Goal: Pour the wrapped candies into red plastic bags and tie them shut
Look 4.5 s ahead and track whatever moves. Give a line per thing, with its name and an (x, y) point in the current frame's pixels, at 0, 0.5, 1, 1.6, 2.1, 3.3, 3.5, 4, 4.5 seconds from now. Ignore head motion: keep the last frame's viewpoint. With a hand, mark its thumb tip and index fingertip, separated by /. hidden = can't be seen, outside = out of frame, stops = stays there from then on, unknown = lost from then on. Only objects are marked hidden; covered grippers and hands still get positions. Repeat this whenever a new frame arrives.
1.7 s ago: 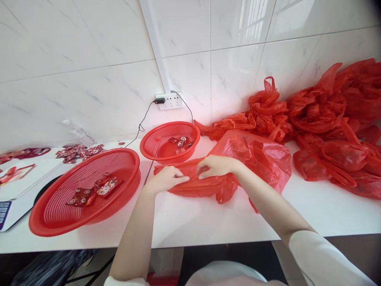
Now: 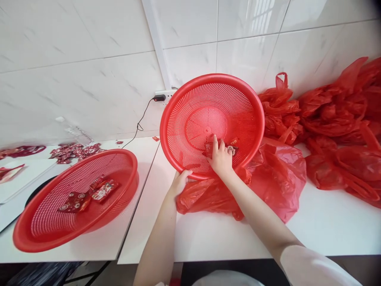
red plastic basket: (211, 126) (191, 127) (182, 127) (204, 127) (193, 129) (206, 124) (202, 126) (196, 128) (182, 132)
red candy packet: (211, 149) (214, 145) (208, 200) stops
bunch of wrapped candies: (230, 149) (199, 152) (202, 151) (205, 161) (207, 162) (206, 192) stops
small red wrapped candy: hidden hidden hidden hidden (191, 162) (203, 158) (197, 162) (205, 165) (210, 185)
left hand: (192, 171)/(194, 165) (184, 167)/(188, 162) (179, 166)/(185, 161) (191, 168)/(193, 162) (185, 167)/(188, 162) (193, 169)/(194, 161) (190, 168)/(192, 162) (187, 167)/(188, 162) (181, 165)/(181, 164)
right hand: (207, 157)/(215, 136) (211, 153)/(211, 134) (211, 180)/(196, 177) (200, 166)/(201, 156) (205, 168)/(197, 164) (200, 160)/(202, 148) (195, 169)/(192, 161) (208, 165)/(196, 167) (217, 183)/(208, 189)

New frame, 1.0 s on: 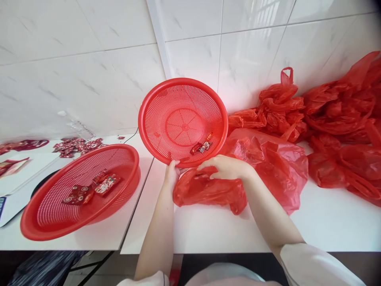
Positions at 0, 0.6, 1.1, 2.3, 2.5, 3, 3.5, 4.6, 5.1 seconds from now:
red plastic basket: (183, 122) (206, 123) (194, 124) (208, 120) (204, 121) (198, 124) (184, 128) (193, 88) (89, 155)
red plastic basket: (82, 191) (82, 191) (82, 191) (82, 191) (82, 191) (82, 191) (82, 191) (82, 191) (133, 163)
bunch of wrapped candies: (203, 147) (206, 157) (208, 158) (207, 187) stops
small red wrapped candy: hidden hidden (192, 157) (204, 154) (199, 157) (206, 161) (211, 181) (214, 176) (214, 176)
left hand: (180, 162)/(186, 157) (192, 164)/(194, 157) (186, 162)/(189, 157) (194, 164)/(195, 157) (191, 164)/(193, 157) (188, 162)/(189, 158) (182, 160)/(182, 159) (150, 162)/(137, 162) unknown
right hand: (211, 175)/(197, 172) (201, 161)/(202, 152) (206, 164)/(198, 160) (201, 156)/(204, 144) (196, 165)/(193, 157) (209, 161)/(197, 162) (218, 179)/(209, 184) (230, 127)/(225, 132) (198, 163)/(189, 163)

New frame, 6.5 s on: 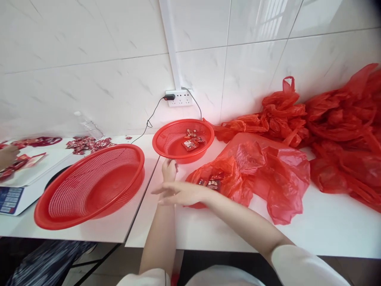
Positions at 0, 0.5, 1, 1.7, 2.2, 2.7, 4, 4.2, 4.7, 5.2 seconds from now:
red plastic bag: (220, 181) (221, 190) (222, 190) (219, 188) (213, 178) (217, 158) (212, 144) (214, 148) (217, 142) (212, 145)
left hand: (176, 162)/(176, 162) (194, 196)/(197, 194) (187, 190)/(186, 195) (158, 169)/(157, 158) (181, 144)/(182, 120) (219, 154)/(225, 158) (208, 141)/(212, 143) (212, 144)/(216, 142) (204, 145)/(210, 138) (202, 139)/(205, 133)
right hand: (152, 208)/(146, 193) (229, 173)/(233, 177) (228, 173)/(231, 172) (253, 138)/(248, 146) (246, 133)/(242, 140) (219, 152)/(210, 145) (219, 153)/(215, 153) (223, 138)/(216, 140) (212, 151)/(209, 137) (209, 156)/(204, 152)

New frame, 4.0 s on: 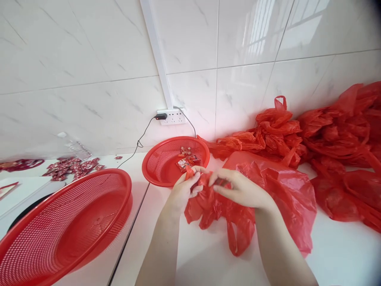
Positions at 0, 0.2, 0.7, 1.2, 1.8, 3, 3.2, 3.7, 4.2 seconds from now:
red plastic bag: (204, 200) (207, 207) (209, 198) (203, 208) (198, 195) (202, 206) (205, 201) (202, 198) (201, 208)
left hand: (202, 172)/(207, 173) (207, 177)/(211, 172) (198, 177)/(204, 167) (194, 172)/(198, 163) (179, 160)/(188, 179) (200, 173)/(208, 168) (198, 171)/(204, 166) (211, 186)/(210, 182) (199, 184)/(206, 184)
right hand: (215, 187)/(210, 187) (219, 169)/(211, 172) (207, 184)/(203, 167) (204, 190)/(198, 184) (214, 180)/(213, 180) (232, 158)/(228, 157) (234, 162)/(232, 162) (232, 186)/(223, 183) (208, 190)/(199, 181)

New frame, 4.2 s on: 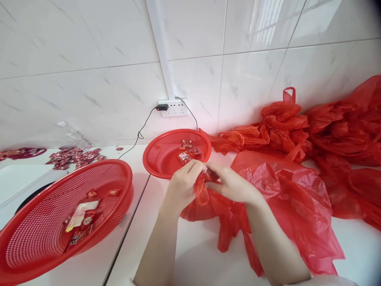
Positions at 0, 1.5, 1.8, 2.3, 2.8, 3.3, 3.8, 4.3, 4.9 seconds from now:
red plastic bag: (201, 200) (204, 208) (205, 192) (207, 195) (203, 205) (286, 166) (379, 193) outside outside
red plastic bag: (286, 200) (286, 200) (286, 200) (286, 200) (286, 200) (286, 200) (286, 200) (307, 215) (281, 219)
left hand: (200, 177)/(208, 177) (205, 180)/(214, 182) (195, 170)/(202, 183) (190, 176)/(190, 190) (191, 176)/(192, 181) (164, 161)/(168, 162) (222, 184)/(216, 187) (227, 207)/(224, 191) (211, 191)/(210, 181)
right hand: (209, 183)/(200, 174) (227, 156)/(221, 153) (236, 152)/(231, 151) (243, 155)/(236, 155) (200, 200)/(196, 194) (315, 166)/(302, 164) outside (269, 231)/(256, 226) (305, 236)/(284, 229)

